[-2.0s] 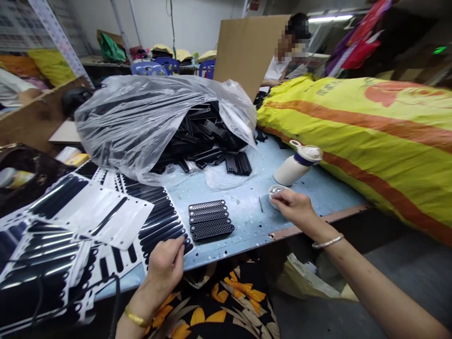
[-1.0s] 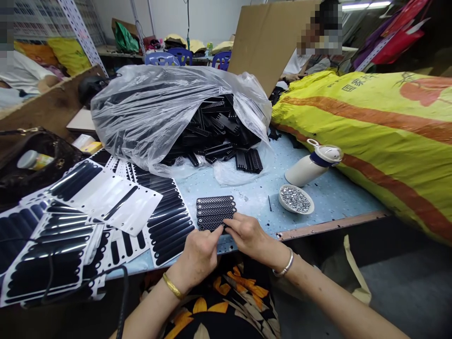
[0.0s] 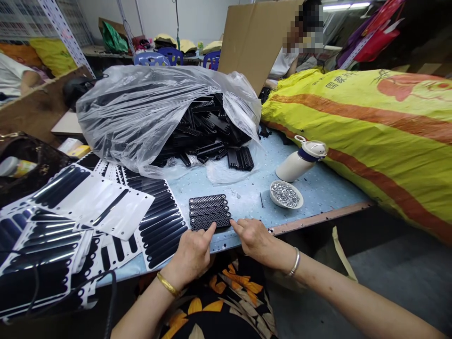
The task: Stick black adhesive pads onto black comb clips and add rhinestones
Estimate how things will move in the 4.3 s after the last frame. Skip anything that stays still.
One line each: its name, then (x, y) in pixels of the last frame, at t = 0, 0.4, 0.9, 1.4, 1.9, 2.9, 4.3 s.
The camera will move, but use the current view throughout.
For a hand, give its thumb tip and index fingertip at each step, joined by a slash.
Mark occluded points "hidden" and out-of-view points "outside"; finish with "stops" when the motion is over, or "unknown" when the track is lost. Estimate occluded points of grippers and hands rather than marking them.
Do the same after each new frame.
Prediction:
white backing sheet with black pads: (95, 200) (95, 200) (95, 200) (95, 200) (95, 200) (95, 200) (109, 216)
left hand: (204, 238)/(215, 224) (204, 239)/(215, 223) (204, 242)/(215, 223) (180, 244)/(201, 226) (177, 244)/(196, 227) (193, 206)/(194, 194) (87, 239)/(93, 235)
right hand: (245, 232)/(229, 224) (239, 227)/(234, 232) (246, 232)/(229, 221) (240, 233)/(227, 222) (239, 233)/(226, 222) (230, 199)/(221, 197) (139, 210)/(147, 211)

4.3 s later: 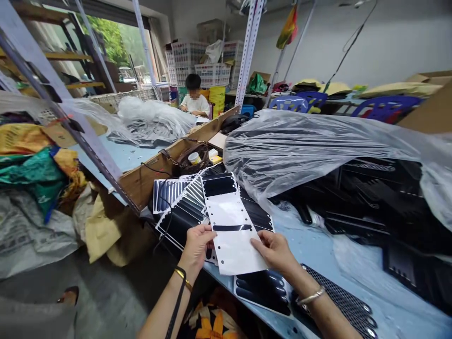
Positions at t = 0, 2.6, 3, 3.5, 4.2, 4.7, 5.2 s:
white backing sheet with black pads: (230, 224) (211, 235) (211, 235) (211, 235) (210, 218) (209, 225) (209, 225)
glossy black adhesive pad: (232, 228) outside outside outside outside outside outside
left hand: (218, 233)/(217, 231) (304, 320)/(293, 316) (315, 336)/(303, 329) (303, 338)/(298, 328) (229, 216)/(230, 207) (296, 306)/(294, 301) (300, 320)/(305, 318)

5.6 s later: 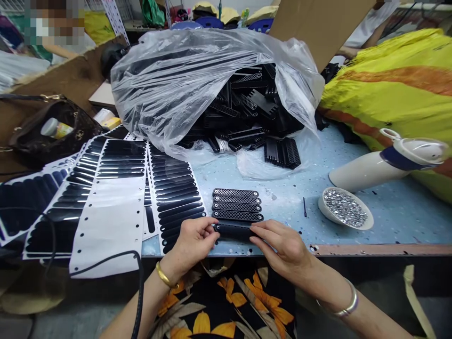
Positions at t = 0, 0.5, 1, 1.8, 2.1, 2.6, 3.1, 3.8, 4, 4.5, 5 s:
left hand: (218, 233)/(221, 225) (218, 233)/(221, 225) (218, 233)/(221, 225) (218, 232)/(221, 226) (218, 233)/(221, 225) (219, 232)/(221, 226) (219, 231)/(220, 226) (221, 223)/(219, 228) stops

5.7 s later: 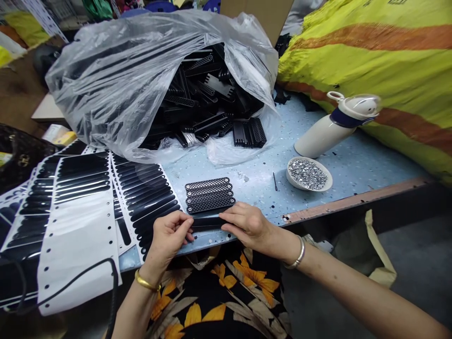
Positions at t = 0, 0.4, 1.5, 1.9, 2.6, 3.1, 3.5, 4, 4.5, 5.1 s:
white backing sheet with black pads: (81, 223) (81, 223) (81, 223) (89, 227) (110, 204) (133, 214) (141, 215) (146, 213) (139, 211) (131, 209)
glossy black adhesive pad: hidden hidden hidden hidden hidden hidden (123, 205) (124, 199) (190, 182) (203, 238)
left hand: (196, 219)/(194, 223) (196, 219)/(194, 224) (195, 219)/(196, 223) (60, 246)/(46, 234) (46, 271)/(50, 255) (101, 216)/(110, 209) (112, 216)/(116, 215) (121, 213)/(121, 218) unknown
right hand: (224, 225)/(215, 218) (223, 224)/(216, 219) (235, 213)/(238, 224) (197, 231)/(194, 229) (123, 211)/(112, 219) (150, 241)/(140, 231) (122, 216)/(127, 204) (118, 198)/(133, 209) (199, 183)/(195, 179) (227, 238)/(221, 232)

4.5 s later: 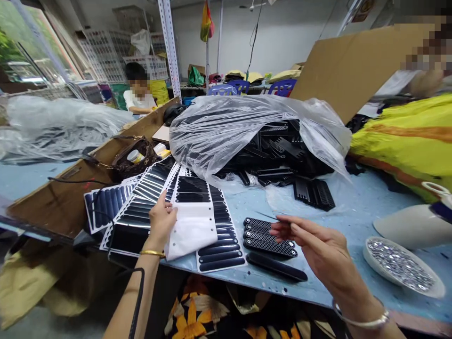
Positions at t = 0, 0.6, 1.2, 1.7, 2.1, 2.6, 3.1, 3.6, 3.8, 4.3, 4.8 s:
glossy black adhesive pad: (275, 219) (278, 274) (279, 263) (300, 257) (286, 253) (283, 245) (275, 245) (268, 246) stops
right hand: (290, 224)/(277, 218) (309, 285)/(297, 277) (303, 272)/(290, 263) (315, 266)/(308, 263) (299, 260)/(292, 257) (303, 252)/(295, 247) (298, 252)/(289, 245) (290, 249)/(281, 245) (289, 249)/(280, 246) (288, 249)/(280, 249) (287, 250)/(279, 250)

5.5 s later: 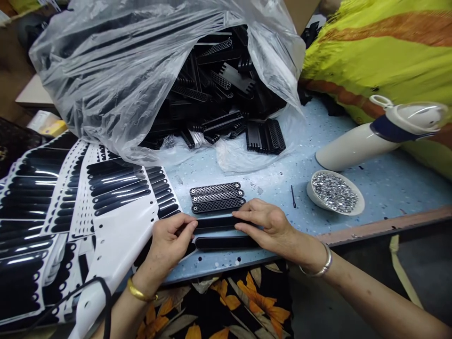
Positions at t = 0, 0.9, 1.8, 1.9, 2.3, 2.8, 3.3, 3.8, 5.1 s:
black comb clip: (216, 224) (223, 225) (223, 223) (220, 223) (220, 223) (217, 227) (225, 228) (225, 227) (215, 227)
glossy black adhesive pad: (216, 223) (223, 223) (223, 222) (220, 221) (220, 222) (217, 225) (225, 226) (225, 225) (215, 225)
left hand: (195, 221)/(199, 228) (197, 222)/(198, 226) (197, 223)/(199, 226) (197, 223)/(200, 224) (197, 223)/(205, 223) (198, 223)/(206, 222) (198, 224)/(204, 222) (200, 226)/(205, 223) (197, 225)/(208, 226)
right hand: (237, 223)/(228, 217) (250, 225)/(251, 214) (248, 210)/(248, 217) (239, 217)/(243, 218) (233, 212)/(243, 225) (224, 219)/(232, 226) (265, 207)/(260, 211) (248, 218)/(254, 229) (218, 214)/(228, 222)

